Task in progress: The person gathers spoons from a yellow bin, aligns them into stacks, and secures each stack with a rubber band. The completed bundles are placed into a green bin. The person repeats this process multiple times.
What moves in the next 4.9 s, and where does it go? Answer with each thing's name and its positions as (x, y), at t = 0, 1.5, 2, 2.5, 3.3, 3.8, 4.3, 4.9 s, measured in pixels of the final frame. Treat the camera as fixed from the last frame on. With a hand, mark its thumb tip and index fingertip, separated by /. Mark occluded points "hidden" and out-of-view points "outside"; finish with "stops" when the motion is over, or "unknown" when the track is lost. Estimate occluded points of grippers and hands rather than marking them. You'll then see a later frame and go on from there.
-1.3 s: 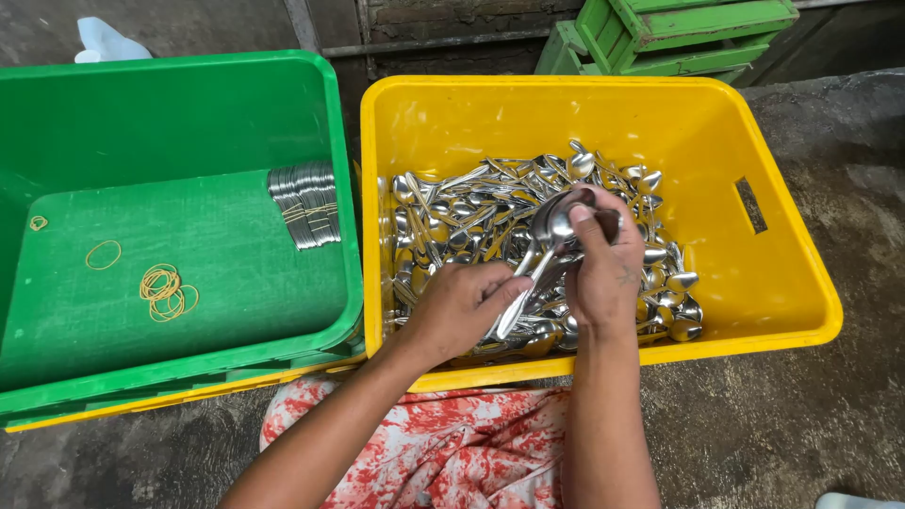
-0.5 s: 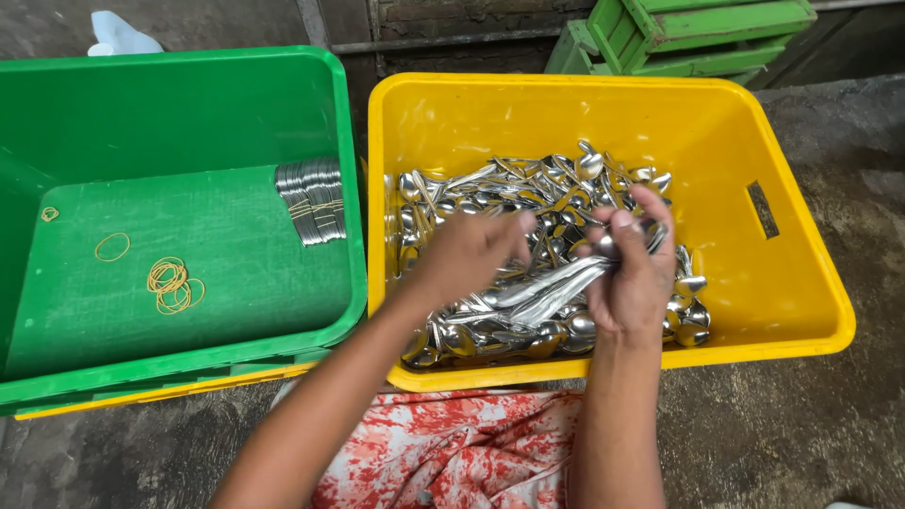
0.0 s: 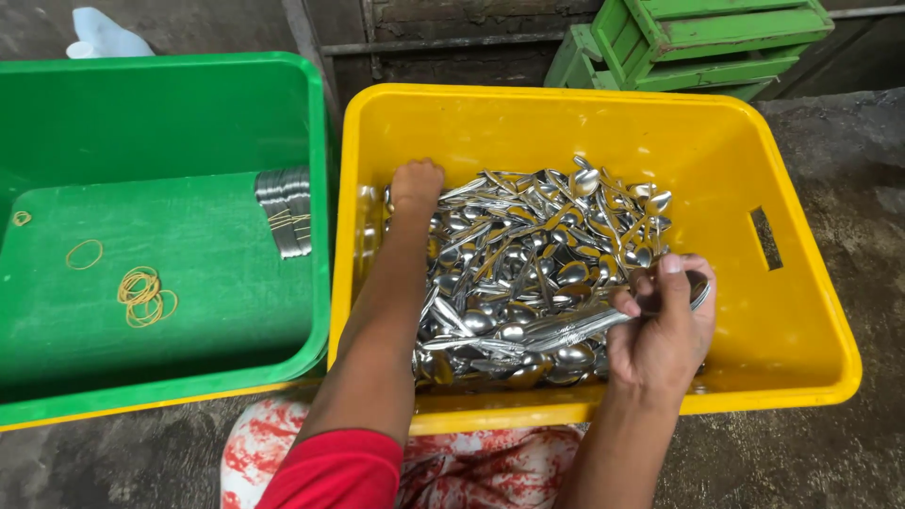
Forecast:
stack of metal spoons: (608, 314) (524, 339) (523, 312) (530, 314) (556, 319) (554, 318) (534, 324) (549, 323)
left hand: (424, 188)/(424, 180) (482, 350)/(553, 333) (517, 321)/(511, 370) (498, 303)/(516, 350) (489, 296)/(489, 296) (487, 299)/(500, 302) (514, 322)/(510, 316) (499, 308)/(505, 318)
right hand: (676, 256)/(688, 265) (565, 279)/(559, 285) (529, 280)/(546, 243) (505, 281)/(525, 259) (596, 259)/(600, 249) (577, 262)/(585, 252) (511, 280)/(536, 265) (568, 272)/(580, 259)

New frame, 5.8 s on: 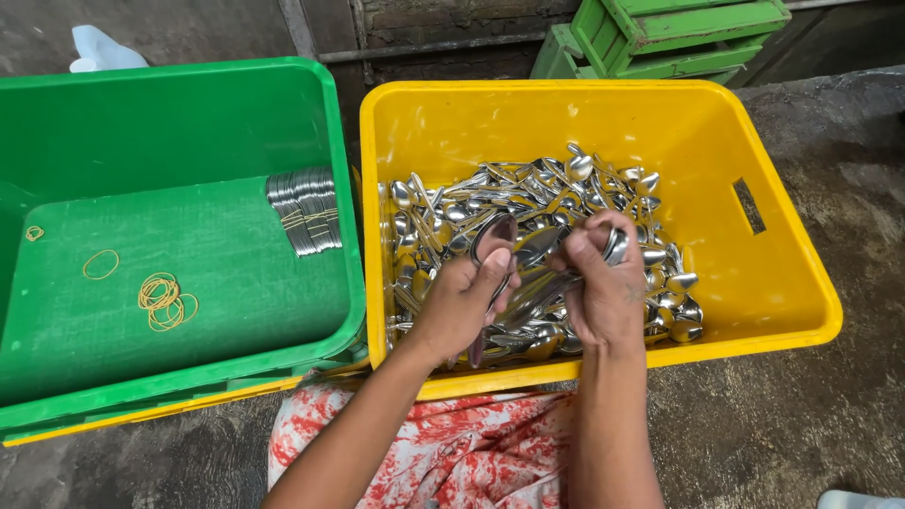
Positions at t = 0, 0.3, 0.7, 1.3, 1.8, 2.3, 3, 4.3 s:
stack of metal spoons: (563, 274) (546, 277) (561, 283) (568, 285) (566, 278) (610, 280) (622, 278) (639, 279)
left hand: (496, 257)/(514, 286) (518, 277)/(532, 317) (486, 245)/(491, 284) (483, 251)/(491, 304) (555, 255)/(543, 301) (439, 227)/(438, 224) (658, 240)/(605, 273) (406, 159)/(401, 160)
right hand: (575, 240)/(589, 223) (533, 267)/(554, 252) (587, 243)/(604, 219) (617, 228)/(614, 220) (603, 235)/(610, 224) (668, 221)/(680, 213) (655, 226)/(666, 225) (675, 227)/(687, 219)

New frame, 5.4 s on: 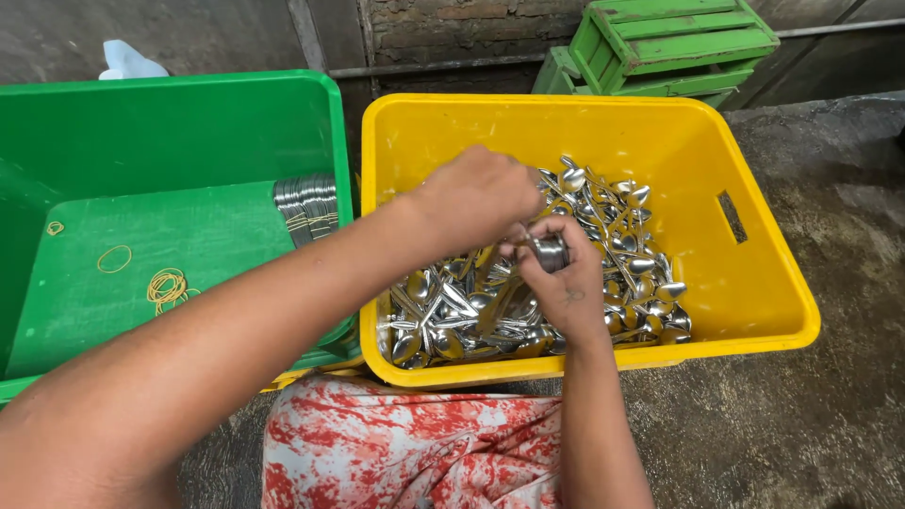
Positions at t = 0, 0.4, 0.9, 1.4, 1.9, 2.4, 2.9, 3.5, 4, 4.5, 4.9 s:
stack of metal spoons: (526, 276) (558, 282) (608, 276) (619, 266) (610, 271) (596, 275) (618, 265) (590, 273) (561, 276) (590, 268) (591, 257)
left hand: (506, 224)/(507, 212) (553, 264)/(548, 234) (484, 173)/(463, 175) (455, 207)/(427, 209) (421, 202)/(415, 201) (538, 228)/(528, 250) (517, 224)/(509, 253) (496, 173)/(477, 196) (581, 251)/(551, 239) (545, 190)/(548, 232) (569, 245)/(558, 240)
right hand: (512, 251)/(521, 233) (572, 267)/(574, 229) (647, 237)/(645, 201) (657, 234)/(665, 200) (650, 235)/(657, 210) (616, 225)/(630, 216) (657, 215)/(689, 217) (609, 221)/(635, 215) (539, 251)/(562, 227) (620, 236)/(640, 206) (583, 232)/(601, 203)

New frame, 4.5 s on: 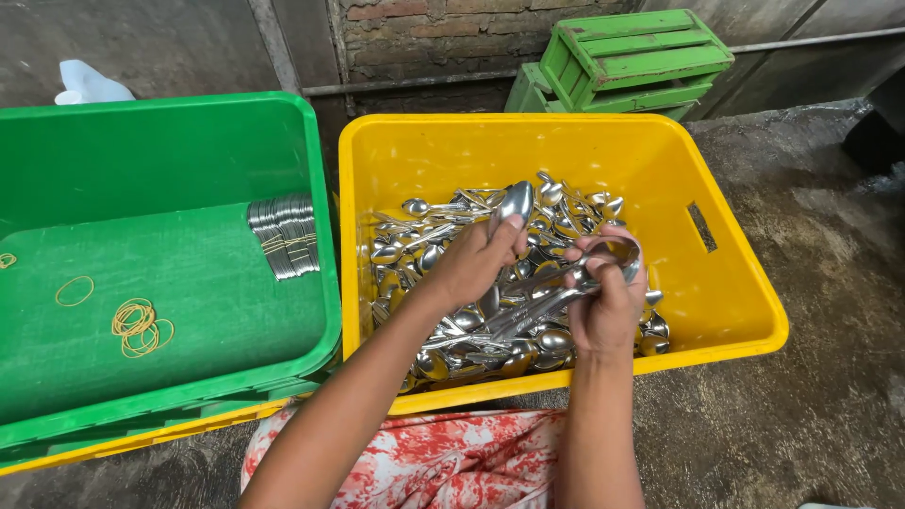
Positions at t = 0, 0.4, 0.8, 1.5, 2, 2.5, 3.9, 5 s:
stack of metal spoons: (563, 290) (563, 279) (568, 284) (576, 287) (567, 300) (568, 303) outside outside
left hand: (515, 216)/(520, 256) (541, 269)/(531, 263) (533, 274)/(523, 272) (403, 188)/(428, 213) (557, 310)/(562, 291) (564, 326)/(559, 299) outside outside/(440, 500)
right hand: (590, 259)/(608, 229) (555, 256)/(571, 226) (559, 256)/(571, 230) (621, 247)/(623, 233) (613, 260)/(605, 245) (606, 266)/(593, 236) outside (486, 491)/(499, 454)

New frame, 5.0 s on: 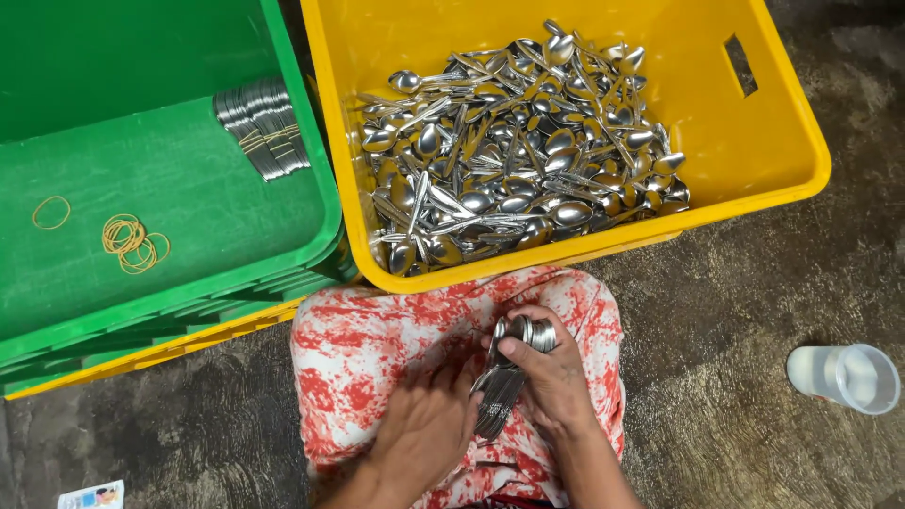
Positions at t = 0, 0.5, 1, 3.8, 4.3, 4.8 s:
stack of metal spoons: (509, 370) (503, 363) (499, 352) (514, 284) (610, 287) (599, 285)
yellow rubber band: (51, 212) (51, 212) (51, 212) (386, 207) hidden hidden
left hand: (477, 393)/(458, 361) (494, 389)/(488, 335) (468, 368)/(461, 366) (369, 236)/(368, 226) unknown
right hand: (504, 347)/(515, 315) (501, 330)/(502, 303) (505, 312)/(510, 289) (475, 287)/(461, 227) (587, 277)/(577, 257) (564, 275)/(535, 280)

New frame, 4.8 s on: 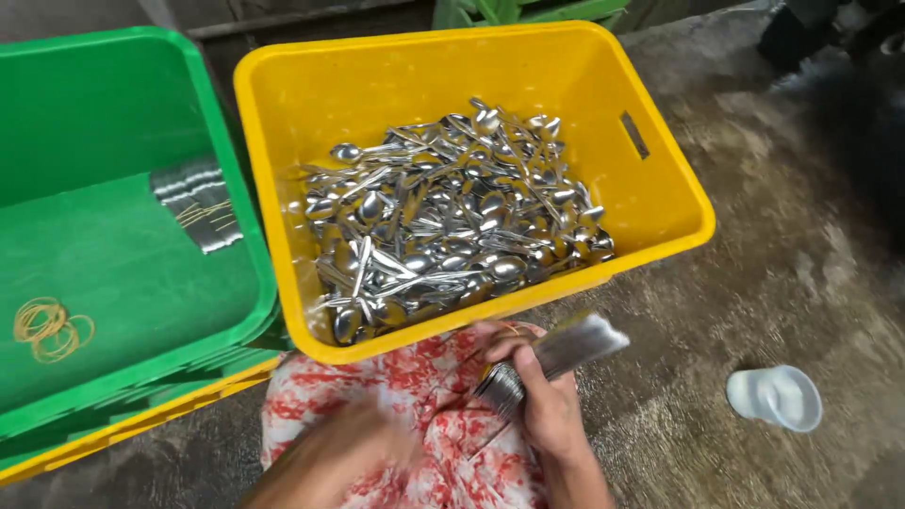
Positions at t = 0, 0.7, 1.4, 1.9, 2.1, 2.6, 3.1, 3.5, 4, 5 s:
stack of metal spoons: (549, 361) outside (423, 488) (458, 507) outside (446, 505) (398, 456) (419, 457) (374, 452) (438, 499)
yellow rubber band: hidden (425, 452) (500, 429) (449, 495) outside outside (410, 460) (397, 471) (412, 450) (426, 474)
left hand: (427, 468)/(435, 416) outside/(465, 499) outside outside outside/(473, 508) outside (388, 462)/(414, 451) (420, 464)/(421, 501) (390, 460)/(400, 446) outside/(459, 500)
right hand: (516, 355)/(490, 362) outside (493, 434)/(520, 414) outside/(411, 493) outside outside (448, 456)/(430, 427) (411, 463)/(402, 458) (472, 456)/(497, 448) (430, 487)/(395, 445)

